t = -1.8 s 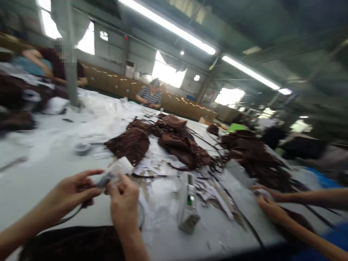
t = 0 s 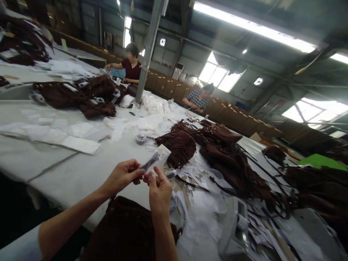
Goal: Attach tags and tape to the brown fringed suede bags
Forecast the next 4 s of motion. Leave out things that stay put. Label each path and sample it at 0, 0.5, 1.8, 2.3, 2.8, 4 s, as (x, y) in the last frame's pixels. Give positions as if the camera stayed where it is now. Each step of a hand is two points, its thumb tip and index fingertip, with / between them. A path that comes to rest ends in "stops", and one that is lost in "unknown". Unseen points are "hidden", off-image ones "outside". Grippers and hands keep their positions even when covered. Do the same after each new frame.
brown fringed suede bag: (125, 232) (125, 232) (125, 232) (118, 240) (149, 239) (134, 236)
strap with translucent white sleeve: (156, 159) (152, 171) (151, 172) (145, 184) (136, 188) (146, 199)
left hand: (145, 172)/(141, 173) (138, 171)/(138, 174) (130, 196)/(137, 192) (127, 198)/(131, 186) (120, 200)/(121, 199) (115, 208)/(122, 198)
right hand: (150, 172)/(152, 166) (142, 174)/(137, 183) (148, 176)/(143, 184) (138, 198)/(132, 203) (133, 204)/(127, 206) (183, 193)/(178, 195)

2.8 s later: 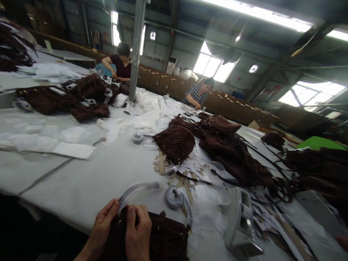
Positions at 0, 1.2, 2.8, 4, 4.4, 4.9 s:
brown fringed suede bag: (155, 238) (138, 238) stops
strap with translucent white sleeve: (136, 188) (147, 199) (155, 200) (145, 200) (143, 198) (149, 199)
left hand: (119, 203)/(122, 202) (115, 212)/(122, 201) (144, 203)/(138, 209) (137, 200)/(135, 210) (141, 191)/(139, 198) (145, 203)/(151, 202)
right hand: (134, 206)/(128, 208) (185, 190)/(179, 193) unknown

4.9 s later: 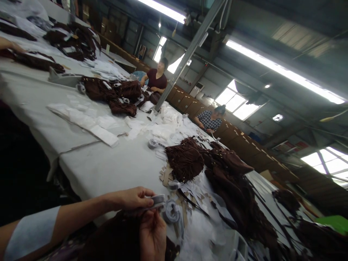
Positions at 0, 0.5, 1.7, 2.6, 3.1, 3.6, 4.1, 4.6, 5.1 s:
strap with translucent white sleeve: (157, 202) (153, 199) (157, 210) (155, 214) (149, 186) (148, 186) (148, 183) (152, 188) (152, 190)
left hand: (156, 203)/(157, 205) (156, 199)/(151, 200) (155, 207)/(154, 212) unknown
right hand: (153, 205)/(156, 206) (154, 206)/(148, 206) (154, 213)/(154, 204) (152, 219)/(155, 202) (197, 199)/(197, 198) (180, 197)/(180, 194) (171, 199)/(171, 205) (151, 193)/(158, 180) (150, 194)/(157, 184)

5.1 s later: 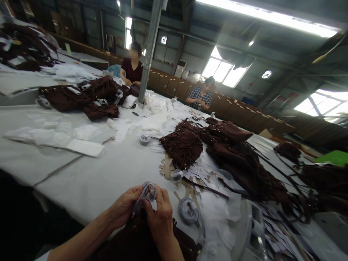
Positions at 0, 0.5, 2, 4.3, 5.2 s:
strap with translucent white sleeve: (148, 193) (144, 194) (145, 190) (153, 204) (151, 216)
small tan cardboard strip: hidden hidden (177, 176) (147, 193) (148, 205)
left hand: (147, 191)/(152, 190) (145, 194)/(149, 192) (143, 185)/(148, 192) (152, 203)/(153, 208) (151, 219)/(151, 220)
right hand: (147, 198)/(153, 185) (163, 194)/(166, 183) (179, 179)/(177, 177) (154, 207)/(152, 204) (162, 221)/(149, 216)

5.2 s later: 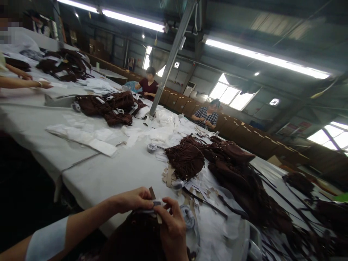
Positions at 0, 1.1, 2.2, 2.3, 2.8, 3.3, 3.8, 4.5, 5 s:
strap with translucent white sleeve: (156, 207) (157, 210) (161, 216) (161, 216) (159, 219) (155, 213) (154, 212) (152, 217) (150, 208)
small tan cardboard strip: (153, 197) (158, 204) (164, 206) (164, 206) (160, 210) (158, 207) (157, 204) (154, 210) (152, 193)
left hand: (156, 207)/(154, 211) (154, 224)/(155, 220) (158, 218)/(160, 216) (157, 221)/(159, 219) (156, 224)/(156, 222) (153, 219)/(154, 217) (153, 218)/(155, 219) (149, 225)/(145, 223) (151, 211)/(150, 214)
right hand: (163, 212)/(154, 207) (159, 213)/(157, 211) (164, 208)/(162, 212) (162, 210)/(163, 214) (165, 214)/(162, 218) (163, 210)/(159, 217) (160, 203)/(156, 208) (162, 211)/(158, 215) (162, 210)/(162, 198)

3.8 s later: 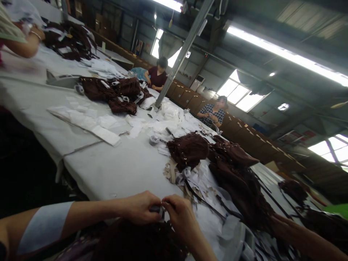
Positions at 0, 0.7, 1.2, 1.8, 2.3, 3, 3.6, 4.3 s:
strap with translucent white sleeve: (157, 210) (155, 216) (153, 206) (151, 207) (143, 214) (141, 249) (147, 225) (166, 191)
small tan cardboard strip: (162, 205) (159, 210) (157, 191) (159, 191) (159, 189) (155, 216) (145, 208) (133, 200)
left hand: (156, 216)/(158, 218) (152, 223)/(148, 221) (155, 210)/(153, 211) (159, 197)/(153, 202) (162, 186)/(156, 198) (151, 218)/(154, 217) (151, 207)/(153, 207) (173, 186)/(179, 183)
right hand: (164, 202)/(159, 206) (165, 210)/(161, 214) (166, 209)/(166, 197) (160, 212)/(157, 201) (147, 221)/(142, 216) (162, 208)/(155, 214) (137, 243)/(147, 228) (175, 198)/(172, 192)

